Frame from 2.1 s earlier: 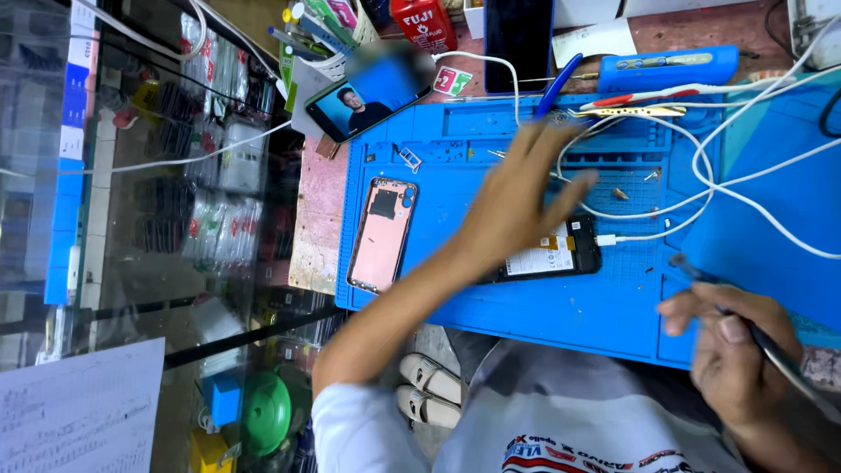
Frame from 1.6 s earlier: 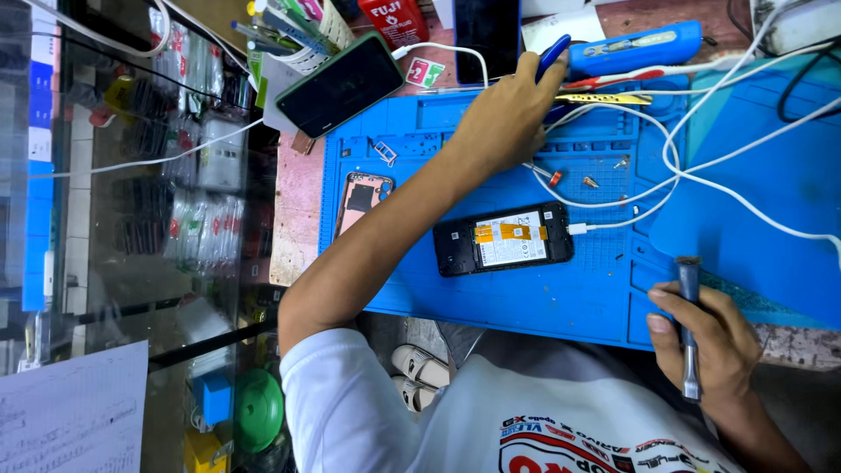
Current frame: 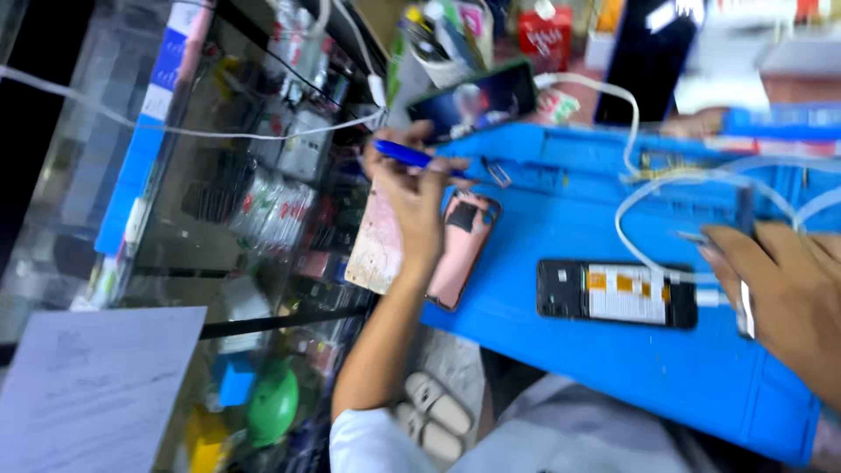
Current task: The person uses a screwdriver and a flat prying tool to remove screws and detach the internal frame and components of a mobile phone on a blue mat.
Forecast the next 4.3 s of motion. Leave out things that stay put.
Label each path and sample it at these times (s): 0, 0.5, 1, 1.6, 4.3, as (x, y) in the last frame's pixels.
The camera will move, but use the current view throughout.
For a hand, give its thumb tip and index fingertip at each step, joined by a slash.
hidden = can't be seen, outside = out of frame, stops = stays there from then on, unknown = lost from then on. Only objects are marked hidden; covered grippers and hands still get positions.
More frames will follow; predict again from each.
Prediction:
flat metal prying tool with blue grip: (745, 263) hidden hidden outside (826, 395)
blue-handled cutting pliers: (410, 156) (395, 31) (450, 44) (448, 32) hidden
left hand: (440, 161)/(397, 133) (419, 33)/(377, 17) (464, 57)/(415, 16) (418, 20)/(414, 18) unknown

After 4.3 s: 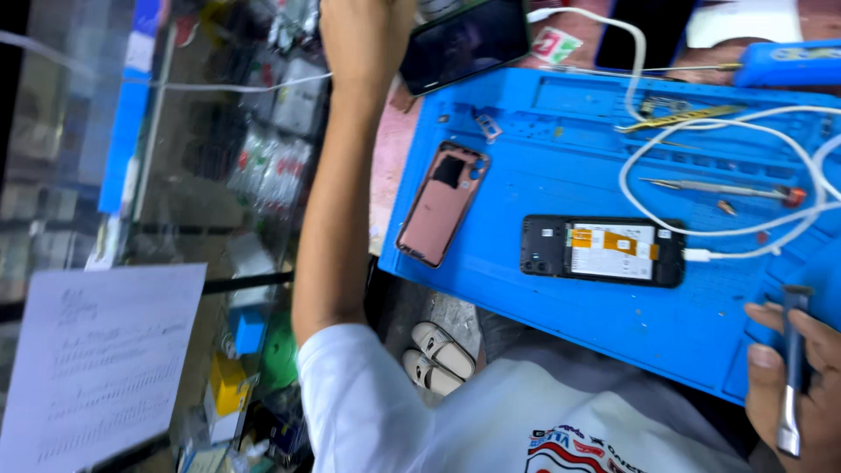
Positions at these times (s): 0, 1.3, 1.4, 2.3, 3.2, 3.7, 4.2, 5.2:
flat metal prying tool with blue grip: (792, 368) outside (821, 376) (743, 338) (679, 347) (688, 349) (736, 315) (677, 348)
right hand: (753, 349)/(791, 330) (794, 357)/(820, 340) (779, 352)/(808, 337) (701, 323)/(729, 313) (653, 298)/(673, 296) (652, 296)/(669, 300) (650, 305)/(666, 307) (609, 316)/(630, 321)

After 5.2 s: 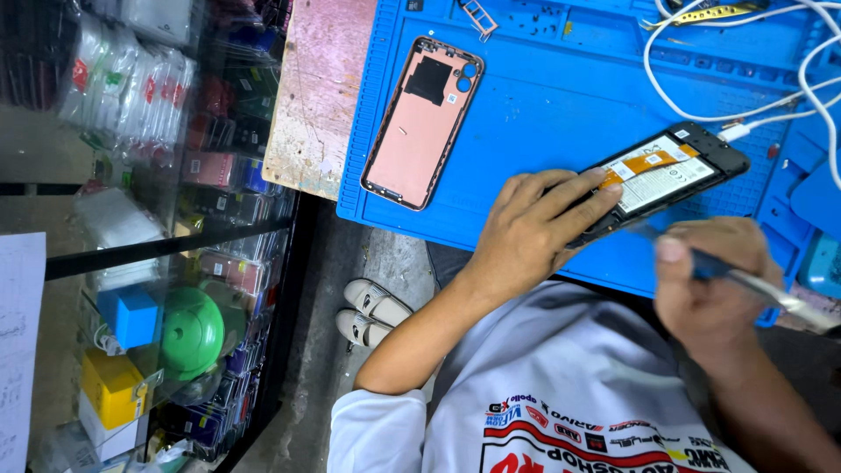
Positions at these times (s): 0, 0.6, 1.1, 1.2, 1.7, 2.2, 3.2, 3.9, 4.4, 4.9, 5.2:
flat metal prying tool with blue grip: (729, 273) (766, 261) (651, 322) (739, 270) (765, 266) (829, 211) (779, 290) outside (775, 238) (765, 245) (747, 252)
left hand: (591, 236)/(615, 189) (593, 234)/(618, 186) (599, 239)/(619, 188) (598, 238)/(617, 186) (600, 235)/(621, 186) (598, 235)/(619, 185) (597, 216)/(611, 171) (595, 222)/(611, 182) stops
right hand: (646, 245)/(670, 248) (676, 240)/(690, 240) (645, 264)/(663, 265) (661, 249)/(682, 250) (724, 220)/(742, 224) (716, 208)/(723, 217) (737, 306)/(732, 266) (801, 176)/(801, 179) (740, 177)/(727, 207) (685, 206)/(691, 215) (685, 206)/(678, 216)

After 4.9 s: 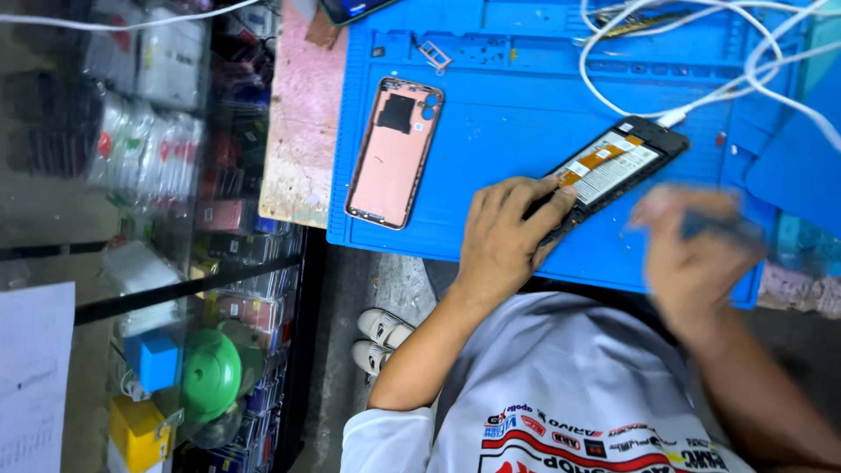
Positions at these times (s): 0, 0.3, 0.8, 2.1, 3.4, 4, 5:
opened black smartphone: (602, 176) (600, 173) (602, 171) (608, 180) (538, 173) (556, 173) (544, 276)
flat metal prying tool with blue grip: (716, 229) (703, 238) (689, 250) (789, 206) (775, 149) (771, 208) (655, 292)
white charging cable: (725, 96) (725, 96) (725, 96) (725, 96) (773, 172) (639, 112) (639, 112)
left hand: (565, 227)/(570, 189) (566, 228)/(572, 189) (567, 230)/(573, 189) (568, 232)/(575, 193) (529, 197)/(552, 157) (602, 219)/(615, 125) (575, 292)/(500, 263)
right hand: (639, 201)/(647, 209) (640, 201)/(637, 211) (618, 235)/(634, 257) (719, 194)/(718, 199) (751, 163)/(751, 143) (728, 204)/(721, 199) (594, 281)/(602, 264)

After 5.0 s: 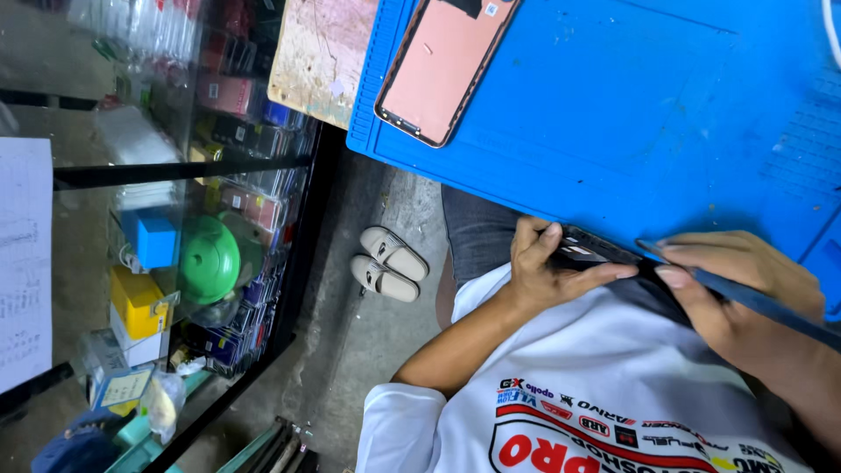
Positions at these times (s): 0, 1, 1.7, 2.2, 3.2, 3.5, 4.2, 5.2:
opened black smartphone: (598, 250) (587, 245) (581, 246) (581, 249) (583, 251) (596, 252) (590, 252) (587, 249)
flat metal prying tool with blue grip: (742, 296) (693, 255) (669, 254) (698, 275) (684, 265) (742, 287) (722, 281) (762, 310)
left hand: (625, 273)/(550, 228) (627, 269)/(553, 229) (624, 267)/(552, 227) (621, 265)/(549, 225) (625, 269)/(559, 229) (624, 271)/(556, 229) (627, 270)/(558, 227) (623, 254)/(548, 223)
right hand: (661, 267)/(679, 249) (614, 253)/(619, 233) (614, 260)/(619, 240) (631, 271)/(635, 248) (614, 268)/(620, 247) (643, 265)/(646, 249) (649, 280)/(660, 257) (666, 262)/(687, 249)

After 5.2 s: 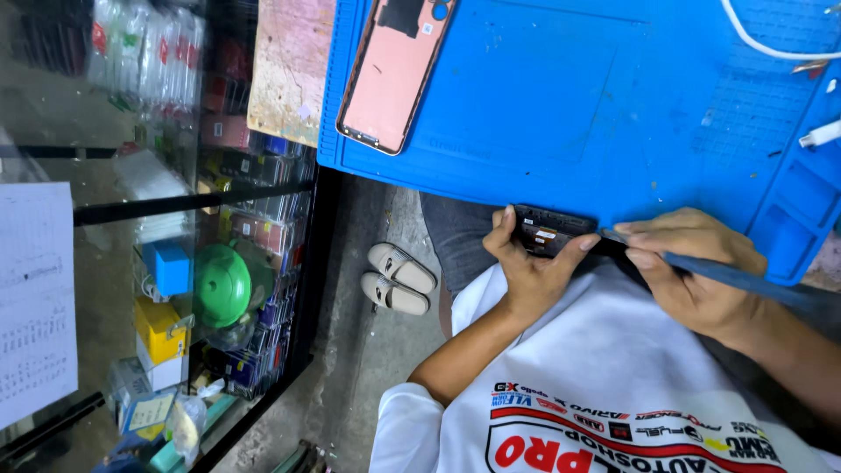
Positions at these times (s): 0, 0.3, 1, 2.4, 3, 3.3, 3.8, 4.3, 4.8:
opened black smartphone: (553, 231) (549, 229) (568, 229) (564, 234) (585, 240) (537, 239) (533, 219) (553, 247) (552, 228)
flat metal prying tool with blue grip: (710, 269) (727, 260) (621, 188) (648, 235) (751, 290) (778, 284) (658, 283) (605, 245) (596, 201)
left hand: (591, 234)/(511, 210) (585, 238)/(506, 206) (538, 217)/(535, 199) (530, 216)/(531, 202) (522, 223)/(522, 196) (481, 217)/(506, 193) (479, 188)/(487, 165) (472, 211)/(504, 185) (565, 258)/(506, 237)
right hand: (619, 234)/(634, 219) (646, 242)/(657, 227) (559, 217)/(567, 187) (586, 241)/(591, 221) (677, 283)/(692, 269) (703, 264)/(709, 253) (619, 278)/(622, 249) (621, 271)/(637, 242) (614, 231)/(623, 197)

